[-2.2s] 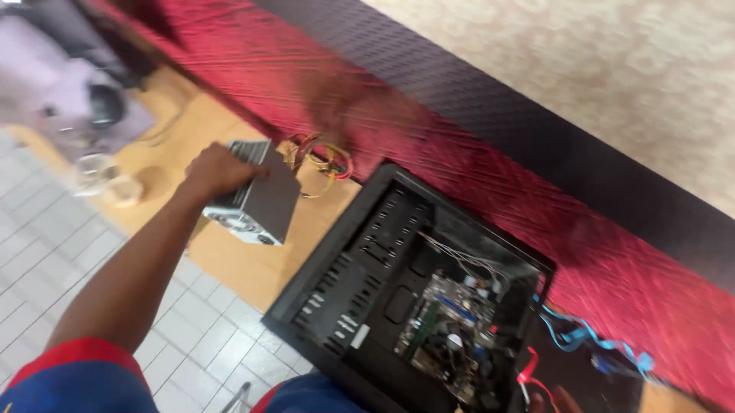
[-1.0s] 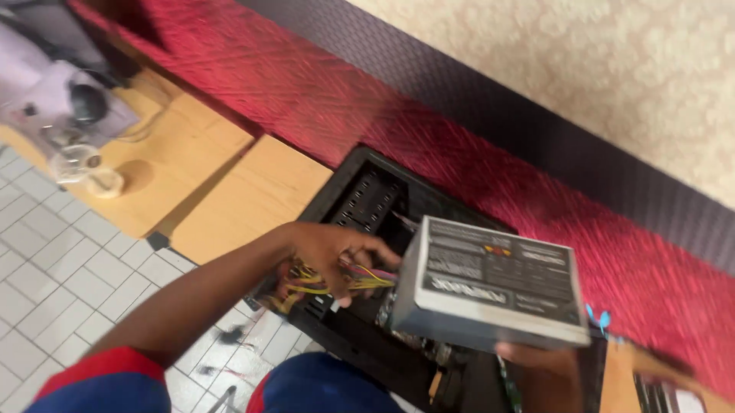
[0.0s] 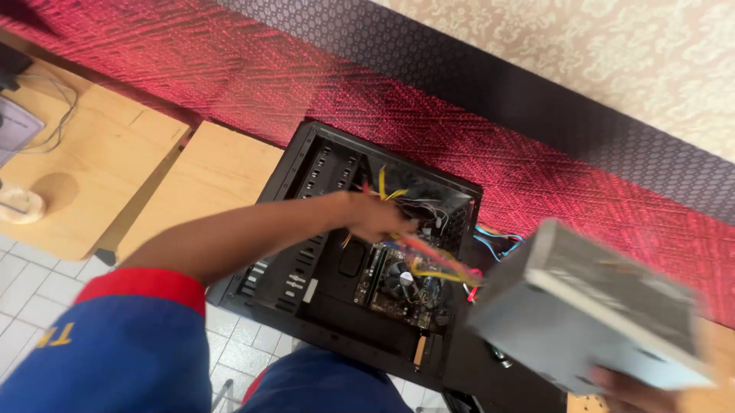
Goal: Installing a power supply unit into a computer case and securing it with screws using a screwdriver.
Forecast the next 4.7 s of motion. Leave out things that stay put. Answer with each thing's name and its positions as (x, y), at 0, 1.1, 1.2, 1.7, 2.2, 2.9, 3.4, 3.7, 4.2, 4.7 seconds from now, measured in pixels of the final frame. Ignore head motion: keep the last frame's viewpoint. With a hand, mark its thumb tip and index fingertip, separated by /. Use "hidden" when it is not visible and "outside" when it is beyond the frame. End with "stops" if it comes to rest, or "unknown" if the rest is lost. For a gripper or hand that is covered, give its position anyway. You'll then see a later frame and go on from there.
grey power supply unit with cables: (591, 315) (393, 305) (394, 307) (401, 323) (406, 340) (403, 344) (411, 347) stops
screwdriver with green and black handle: (497, 353) (497, 353) (497, 353) (497, 353) (497, 353) (497, 353) (497, 353) (497, 353) (476, 321) (548, 406)
left hand: (388, 236)/(403, 235) (358, 334)/(410, 269) (360, 328)/(407, 277) (372, 348)/(408, 300) (386, 344)/(398, 311) (388, 321)/(393, 320) (405, 382)/(397, 324) (396, 388)/(396, 324) stops

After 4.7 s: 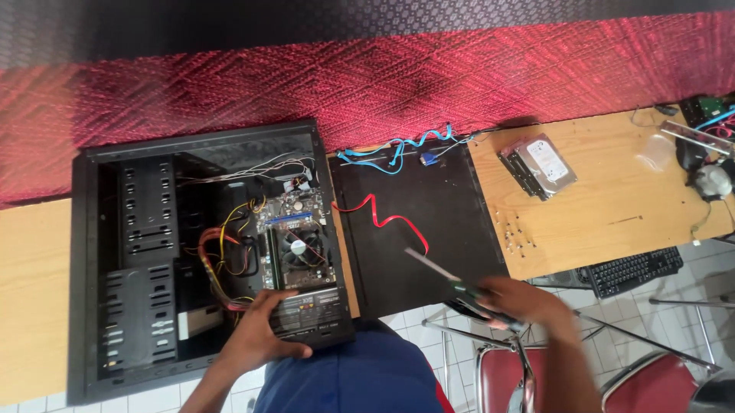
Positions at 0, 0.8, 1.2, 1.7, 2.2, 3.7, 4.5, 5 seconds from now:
grey power supply unit with cables: (307, 312) (309, 307) (308, 309) (286, 314) stops
screwdriver with green and black handle: (462, 286) (500, 210) (507, 212) (435, 277) (378, 304) (326, 342) (332, 342) (324, 341)
small silver screw: hidden hidden hidden (379, 308) (286, 290) (239, 311) (265, 304) (257, 305)
left hand: (310, 355)/(294, 293) (314, 355)/(293, 293) (319, 351)/(289, 277) (360, 310)/(377, 297) (284, 304)/(285, 291) (236, 320)/(246, 306) (263, 311)/(267, 299) (251, 312)/(264, 302)
right hand: (476, 296)/(478, 305) (498, 225)/(503, 224) (481, 221)/(487, 229) (387, 308)/(408, 305) (393, 323)/(389, 290) (344, 356)/(335, 337) (345, 359)/(338, 343) (338, 356)/(326, 344)

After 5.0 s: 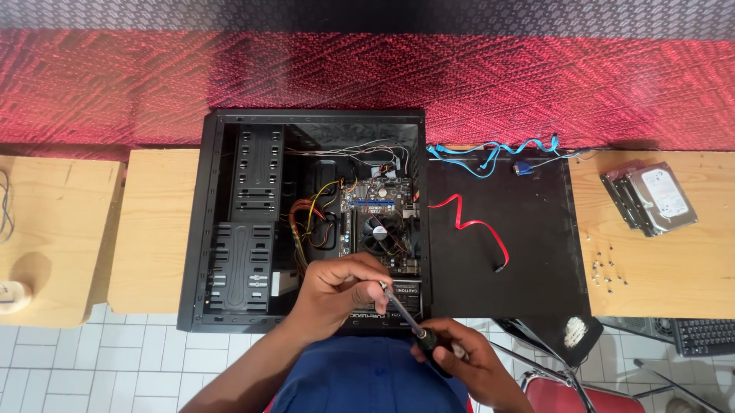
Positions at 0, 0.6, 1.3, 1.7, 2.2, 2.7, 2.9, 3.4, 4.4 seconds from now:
screwdriver with green and black handle: (421, 333) (433, 328) (427, 325) (421, 331) (477, 330) (517, 312) (512, 312) (506, 312) (480, 306)
small silver screw: (385, 286) (376, 276) (371, 277) (385, 304) (484, 307) (491, 278) (482, 279) (459, 287) (422, 289)
left hand: (380, 291)/(390, 285) (374, 283)/(383, 272) (368, 286)/(378, 270) (385, 312)/(394, 296) (369, 279)/(369, 242) (376, 292)/(375, 275) (372, 292)/(370, 276) stops
right hand: (435, 350)/(416, 335) (444, 343)/(429, 322) (433, 341)/(428, 315) (427, 346)/(418, 320) (480, 345)/(479, 321) (521, 322)/(515, 304) (516, 322)/(509, 306) (513, 321)/(502, 305) (495, 311)/(481, 298)

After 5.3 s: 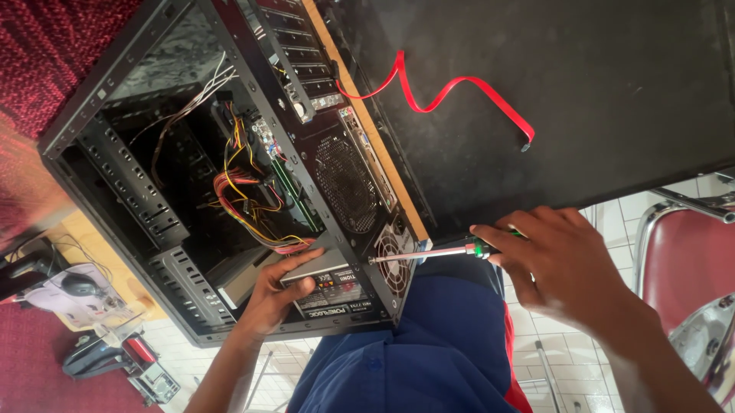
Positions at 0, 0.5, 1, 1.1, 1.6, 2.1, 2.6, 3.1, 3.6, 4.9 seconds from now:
grey power supply unit with cables: (323, 289) (324, 298) (300, 319) (298, 324) (305, 324) (306, 321) (307, 317) (296, 334) (280, 355) (311, 339)
screwdriver with green and black handle: (472, 249) (482, 247) (482, 227) (476, 231) (476, 237) (476, 241) (470, 234) (463, 241) (468, 242) (461, 210)
small silver screw: (372, 260) (376, 261) (395, 241) (392, 242) (390, 245) (390, 244) (386, 246) (381, 256) (385, 253) (390, 263)
open black computer case: (225, 174) (225, 174) (225, 174) (225, 174) (225, 174) (225, 174) (225, 174) (225, 174) (225, 174) (236, 247)
left hand: (314, 284)/(323, 253) (313, 284)/(323, 252) (313, 300)/(312, 264) (312, 302)/(312, 267) (315, 298)/(315, 265) (314, 295)/(314, 264) (315, 294)/(316, 262) (301, 306)/(314, 265) (303, 385)/(301, 285) (337, 370)/(316, 289)
right hand: (505, 251)/(475, 234) (510, 252)/(502, 233) (506, 241)/(493, 211) (495, 250)/(486, 219) (492, 259)/(486, 225) (479, 267)/(481, 227) (490, 260)/(481, 227) (484, 256)/(470, 239) (494, 259)/(477, 242) (487, 213)/(459, 199)

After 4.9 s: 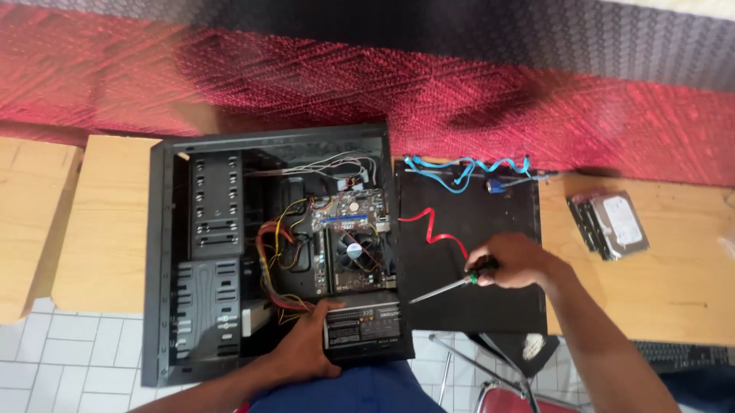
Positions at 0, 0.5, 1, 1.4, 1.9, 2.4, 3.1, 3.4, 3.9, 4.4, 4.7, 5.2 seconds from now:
left hand: (341, 372)/(343, 305) (345, 365)/(342, 300) (342, 324)/(341, 303) stops
right hand: (486, 281)/(470, 274) (482, 280)/(467, 268) (476, 289)/(465, 279) (476, 280)/(465, 282) (476, 293)/(472, 278) (475, 285)/(465, 277) (478, 277)/(469, 283) (483, 297)/(463, 269) (478, 269)/(463, 267) (481, 292)/(461, 265) (475, 271)/(464, 271) (477, 289)/(459, 260)

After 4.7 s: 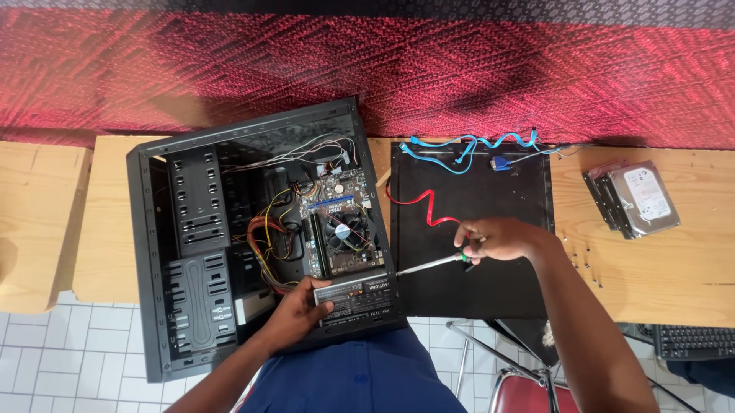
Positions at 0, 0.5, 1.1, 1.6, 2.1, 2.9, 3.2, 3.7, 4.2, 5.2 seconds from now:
right hand: (471, 249)/(460, 249) (473, 267)/(455, 238) (477, 272)/(458, 241) (471, 247)/(461, 248) (476, 269)/(457, 240) (472, 268)/(456, 238) (472, 264)/(461, 245) (468, 259)/(464, 251) (459, 264)/(461, 260) (466, 262)/(466, 261)

